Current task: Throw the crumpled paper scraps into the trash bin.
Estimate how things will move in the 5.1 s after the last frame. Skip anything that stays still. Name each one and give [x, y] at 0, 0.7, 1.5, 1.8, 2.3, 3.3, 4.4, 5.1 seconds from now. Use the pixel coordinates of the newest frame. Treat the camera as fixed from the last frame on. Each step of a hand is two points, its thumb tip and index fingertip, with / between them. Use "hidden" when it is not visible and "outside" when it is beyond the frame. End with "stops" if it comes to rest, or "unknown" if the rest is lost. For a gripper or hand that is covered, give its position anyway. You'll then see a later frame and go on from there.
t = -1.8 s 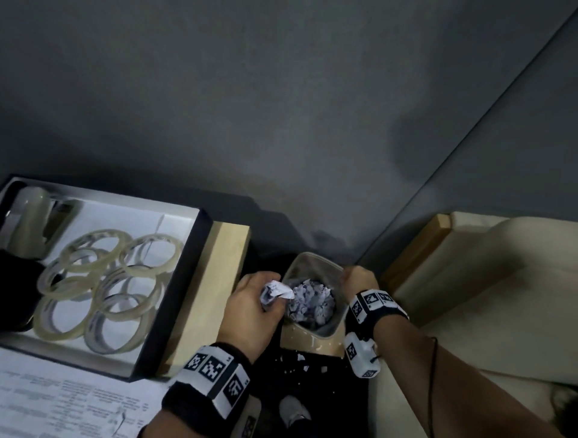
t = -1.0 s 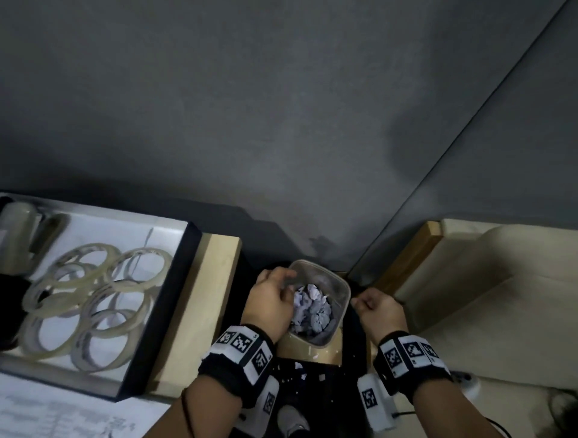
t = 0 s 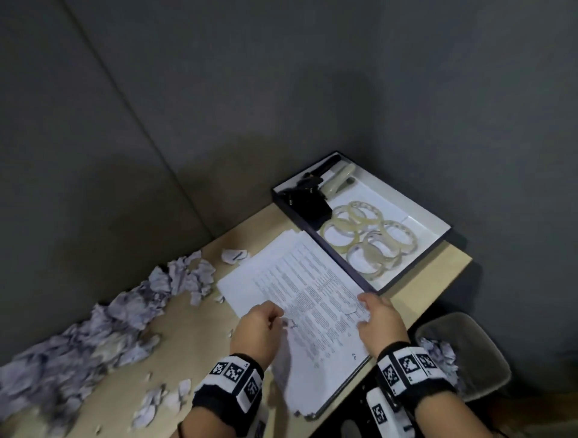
handful of crumpled paper scraps: hidden hidden hidden hidden hidden hidden [124, 332] [154, 321]
small torn paper scrap: [353, 312] [280, 297] [283, 307] [273, 320] [246, 348] [153, 402] [150, 398] hidden
small torn paper scrap: [288, 322] [163, 369] [174, 393] [177, 390] [176, 393] [134, 417] [139, 412] hidden
left hand: [279, 317]/[283, 316] [176, 367]/[181, 361] [167, 390]/[160, 378] [172, 403]/[163, 377] [165, 387]/[168, 381] [132, 430]/[126, 412] [127, 372]/[112, 353] [116, 391]/[123, 380]
right hand: [366, 321]/[359, 295] [267, 312]/[278, 282] [268, 325]/[282, 299] [283, 318]/[271, 322] [257, 340]/[244, 331] [169, 396]/[154, 384] [132, 350]/[129, 326] [165, 332]/[161, 324]

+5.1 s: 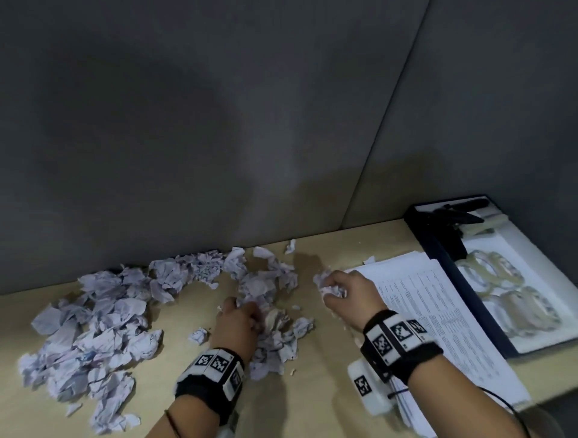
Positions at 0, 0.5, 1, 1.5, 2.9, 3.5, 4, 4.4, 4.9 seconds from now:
handful of crumpled paper scraps: [246, 310] [301, 306] [391, 320] [541, 368] outside outside hidden hidden hidden
handful of crumpled paper scraps: [330, 285] [404, 330] [509, 371] outside outside hidden hidden hidden hidden
left hand: [252, 324]/[258, 318] [297, 321]/[316, 320] [387, 337]/[411, 339] [520, 383]/[556, 399] outside outside outside [438, 329]/[446, 332] [243, 355]/[240, 338]
right hand: [325, 298]/[320, 289] [384, 330]/[383, 317] [478, 360]/[480, 351] outside outside outside outside [481, 338]/[486, 337] [301, 356]/[311, 304]

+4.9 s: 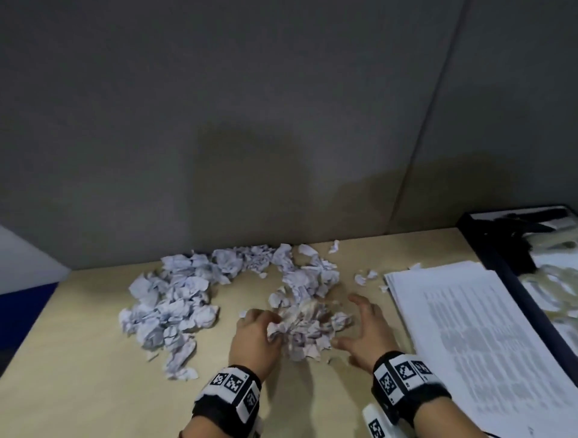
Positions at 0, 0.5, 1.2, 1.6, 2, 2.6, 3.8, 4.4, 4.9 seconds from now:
crumpled paper scraps with blue mark: hidden [183, 313] [222, 313] [236, 310] [301, 301] [479, 359] outside outside outside
handful of crumpled paper scraps: hidden [293, 284] [288, 286] [303, 294] [365, 299] [563, 412] outside hidden hidden
left hand: [281, 333]/[280, 319] [199, 324]/[162, 304] [227, 318]/[218, 309] [243, 308]/[234, 308] [312, 301]/[300, 308] [480, 367]/[485, 367] outside outside outside
right hand: [334, 343]/[347, 298] [285, 307]/[297, 264] [294, 303]/[282, 289] [308, 293]/[298, 293] [361, 308]/[361, 300] [536, 397]/[561, 400] outside outside outside

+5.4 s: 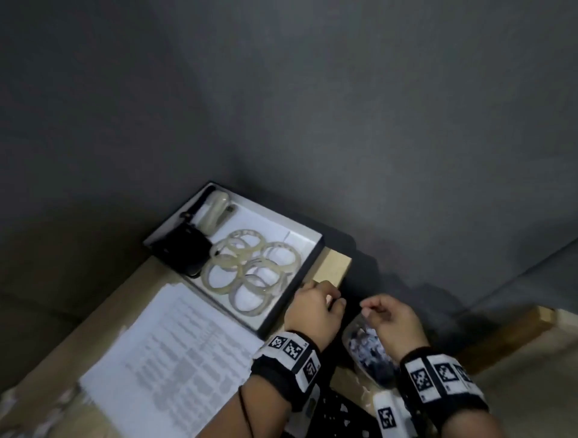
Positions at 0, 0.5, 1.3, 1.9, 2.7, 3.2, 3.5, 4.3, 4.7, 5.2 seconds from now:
handful of crumpled paper scraps: hidden hidden outside outside outside outside outside outside outside [251, 344]
handful of crumpled paper scraps: hidden hidden outside outside outside outside outside [84, 423] [190, 353] [318, 316]
left hand: [343, 297]/[339, 293] [143, 334]/[146, 332] outside outside outside outside outside outside outside [260, 353]/[251, 352]
right hand: [366, 314]/[361, 310] [199, 316]/[192, 319] outside outside outside outside outside outside [122, 395]/[101, 398] [296, 326]/[294, 317]

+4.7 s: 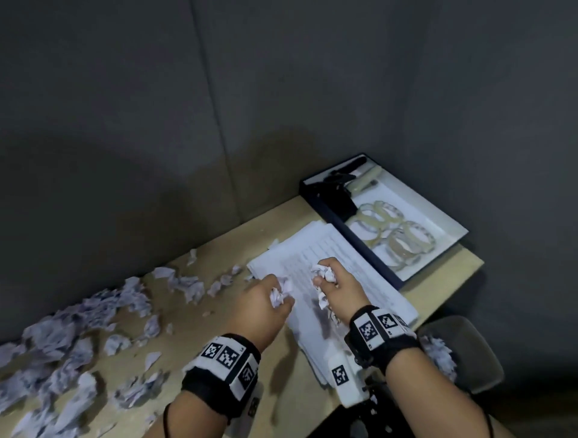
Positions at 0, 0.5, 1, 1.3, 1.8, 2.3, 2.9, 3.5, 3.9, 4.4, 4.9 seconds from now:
handful of crumpled paper scraps: [281, 292] [430, 284] [495, 303] [500, 309] [506, 333] [510, 342] [514, 343] hidden hidden hidden hidden
handful of crumpled paper scraps: [322, 281] [433, 300] [471, 329] [462, 334] [457, 365] [457, 365] [457, 365] hidden hidden hidden hidden
bunch of crumpled paper scraps: hidden hidden hidden hidden hidden hidden hidden hidden [133, 395] [133, 395] [118, 397]
left hand: [293, 294]/[283, 295] [434, 294]/[427, 290] [494, 312]/[492, 305] [496, 317]/[496, 311] [499, 340]/[501, 330] [512, 358]/[504, 327] [497, 328]/[496, 327] [387, 268]/[385, 271] [225, 319]/[225, 319] outside/[77, 407] [102, 433]/[84, 393]
right hand: [319, 278]/[313, 272] [458, 289]/[459, 282] [505, 320]/[506, 314] [491, 329]/[493, 322] [517, 352]/[513, 345] [538, 370]/[535, 365] [523, 338]/[522, 334] [414, 273]/[410, 270] [272, 320]/[268, 308] [196, 398]/[209, 333] [146, 395]/[131, 362]

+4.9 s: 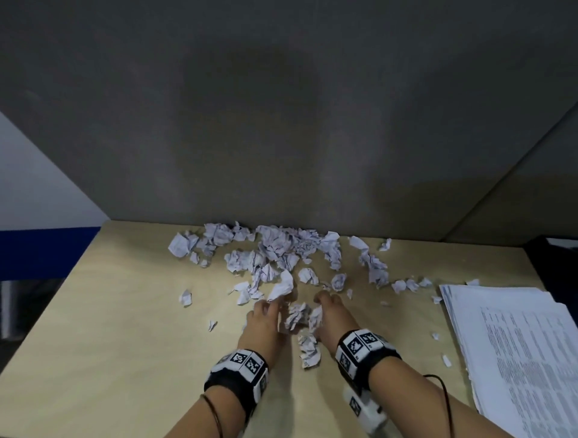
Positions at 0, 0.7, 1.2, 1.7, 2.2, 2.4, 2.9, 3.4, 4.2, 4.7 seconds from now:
bunch of crumpled paper scraps: [301, 317] [302, 296] [329, 291] [334, 291] [340, 291] [341, 290] [347, 295] [330, 294] [309, 282] [312, 275]
small white paper scrap: [472, 282] [472, 282] [472, 282] [431, 277] [392, 272] [388, 270] stops
left hand: [283, 333]/[282, 296] [313, 341]/[277, 282] [318, 311]/[297, 266] [323, 312]/[301, 267] [327, 310]/[312, 270] [329, 307]/[313, 269] [354, 333]/[328, 273] [318, 330]/[298, 279] [297, 291]/[298, 280] [291, 297]/[293, 288]
right hand: [317, 330]/[315, 298] [329, 282]/[330, 260] [378, 286]/[384, 271] [449, 283]/[458, 267] [411, 284]/[414, 262] [377, 301]/[381, 277] [439, 352]/[437, 323] [336, 339]/[361, 271] [306, 300]/[306, 270] [318, 282]/[312, 265]

